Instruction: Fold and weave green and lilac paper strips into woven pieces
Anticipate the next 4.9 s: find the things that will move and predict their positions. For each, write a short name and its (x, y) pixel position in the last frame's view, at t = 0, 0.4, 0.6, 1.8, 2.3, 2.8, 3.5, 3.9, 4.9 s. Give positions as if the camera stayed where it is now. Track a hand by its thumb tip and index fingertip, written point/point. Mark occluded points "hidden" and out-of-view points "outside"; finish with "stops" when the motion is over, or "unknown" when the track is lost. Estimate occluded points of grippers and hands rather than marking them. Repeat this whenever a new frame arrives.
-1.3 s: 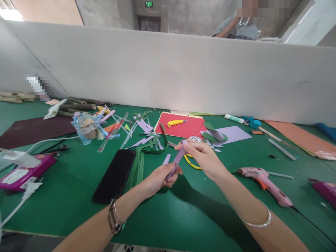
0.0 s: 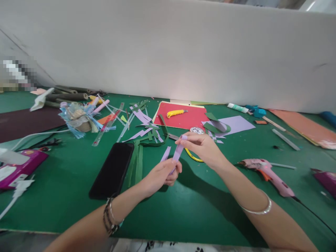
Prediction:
lilac paper strip: (176, 156) (178, 158) (178, 163) (179, 169) (178, 169) (179, 170) (182, 166) (185, 164) (187, 157)
left hand: (179, 160)/(178, 172) (180, 163)/(178, 177) (182, 164)/(182, 177) (182, 166)/(186, 177) (183, 173)/(186, 176) (179, 179)/(186, 179) (182, 171)/(180, 183) (181, 170)/(176, 182) (181, 167)/(173, 179)
right hand: (180, 142)/(175, 146) (183, 139)/(182, 137) (183, 144)/(181, 146) (187, 150)/(183, 152) (189, 147)/(184, 147) (190, 149)/(187, 147) (193, 148)/(194, 148) (199, 146)/(202, 152) (209, 140)/(208, 148)

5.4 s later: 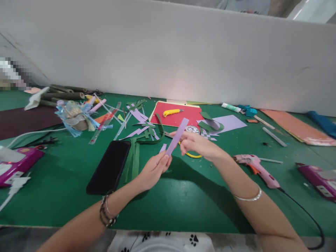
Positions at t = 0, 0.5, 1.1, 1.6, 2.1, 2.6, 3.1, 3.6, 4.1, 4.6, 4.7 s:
lilac paper strip: (176, 139) (185, 146) (184, 154) (189, 156) (204, 147) (174, 166) (170, 175) (163, 173) stops
lilac paper sheet: (226, 124) (226, 124) (226, 124) (226, 124) (226, 124) (226, 124) (226, 124) (230, 123) (230, 121) (231, 120) (233, 113)
curled green paper strip: (210, 124) (210, 124) (210, 124) (210, 124) (210, 124) (210, 124) (210, 124) (210, 124) (210, 124) (210, 115) (210, 109)
left hand: (171, 153)/(167, 168) (173, 158)/(167, 172) (175, 161)/(166, 174) (176, 163)/(168, 177) (160, 148)/(155, 163) (175, 168)/(173, 183) (172, 176)/(176, 165) (170, 173)/(169, 162) (171, 176)/(173, 162) stops
right hand: (176, 144)/(168, 139) (171, 151)/(169, 155) (192, 140)/(184, 145) (201, 141)/(189, 144) (220, 135)/(206, 138) (174, 153)/(166, 154) (176, 139)/(169, 137) (213, 125)/(213, 122) unknown

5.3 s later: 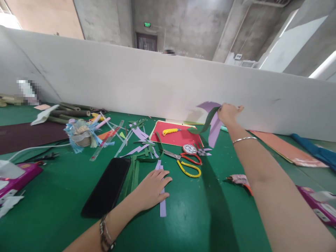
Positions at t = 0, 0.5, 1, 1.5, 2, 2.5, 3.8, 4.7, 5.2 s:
lilac paper strip: (162, 193) (162, 192) (153, 185) (144, 178) stops
lilac paper sheet: (215, 122) (219, 98) (194, 180) (185, 206) (184, 209) (179, 204) (183, 204) stops
curled green paper strip: (206, 120) (195, 130) stops
right hand: (222, 111)/(220, 113) (226, 92)/(225, 94) (189, 204)/(183, 202) (168, 226)/(167, 231) (200, 220)/(201, 233) (188, 200)/(190, 206) (187, 195)/(190, 203) stops

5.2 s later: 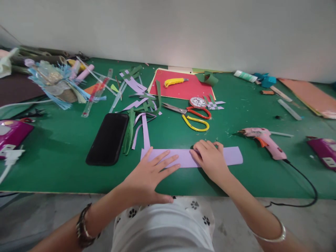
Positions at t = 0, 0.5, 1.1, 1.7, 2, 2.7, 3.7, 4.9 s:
lilac paper sheet: (189, 157) (189, 158) (190, 159) (190, 159) (191, 158) (189, 158) (188, 158) (183, 151)
right hand: (192, 147)/(196, 154) (193, 149)/(196, 155) (214, 149)/(218, 156) (228, 150)/(229, 157) (233, 151)/(233, 158) (234, 149)/(232, 156) (208, 186)/(209, 161) (218, 155)/(207, 153)

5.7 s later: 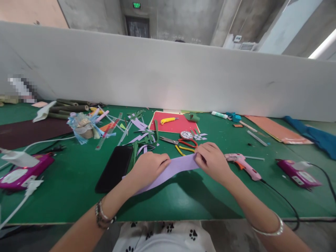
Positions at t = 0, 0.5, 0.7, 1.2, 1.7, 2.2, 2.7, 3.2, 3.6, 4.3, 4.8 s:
lilac paper sheet: (173, 167) (173, 176) (166, 172) (161, 172) (165, 180) (190, 167) (174, 181) (168, 180) (152, 175) (168, 181) (185, 173)
left hand: (170, 161)/(167, 167) (172, 164)/(169, 173) (163, 164)/(161, 171) (161, 164)/(154, 170) (168, 166)/(161, 173) (125, 149)/(120, 156) (172, 172)/(166, 181) (165, 171)/(164, 179) (153, 166)/(153, 173) (176, 170)/(167, 175) (134, 152)/(128, 160)
right hand: (198, 153)/(193, 157) (184, 161)/(183, 169) (195, 158)/(195, 166) (182, 164)/(181, 160) (175, 170)/(185, 178) (197, 161)/(204, 171) (181, 169)/(183, 175) (195, 168)/(196, 177) (214, 150)/(213, 157) (177, 172)/(189, 180) (203, 168)/(216, 176)

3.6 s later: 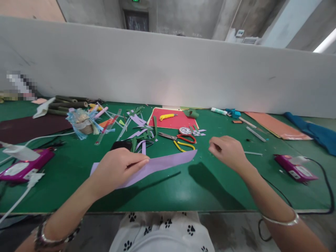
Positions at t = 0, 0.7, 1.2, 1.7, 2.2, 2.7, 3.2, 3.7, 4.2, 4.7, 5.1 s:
lilac paper sheet: (149, 167) (165, 173) (182, 165) (182, 171) (163, 174) (158, 166) (162, 162) (164, 170) (194, 162) (180, 164) (173, 156)
left hand: (149, 158)/(150, 165) (173, 162)/(164, 167) (132, 145)/(126, 153) (145, 158)/(153, 148) (167, 161)/(163, 166) (155, 162)/(150, 168) (158, 155)/(153, 161) (170, 157)/(163, 164) (123, 142)/(119, 148) (154, 159)/(150, 163) (146, 142)/(144, 147)
right hand: (212, 144)/(210, 150) (174, 165)/(185, 173) (199, 160)/(212, 168) (195, 167)/(202, 175) (174, 161)/(174, 166) (199, 153)/(199, 163) (195, 154)/(192, 151) (176, 161)/(185, 169) (204, 155)/(210, 166) (202, 158)/(198, 165) (192, 155)/(192, 162)

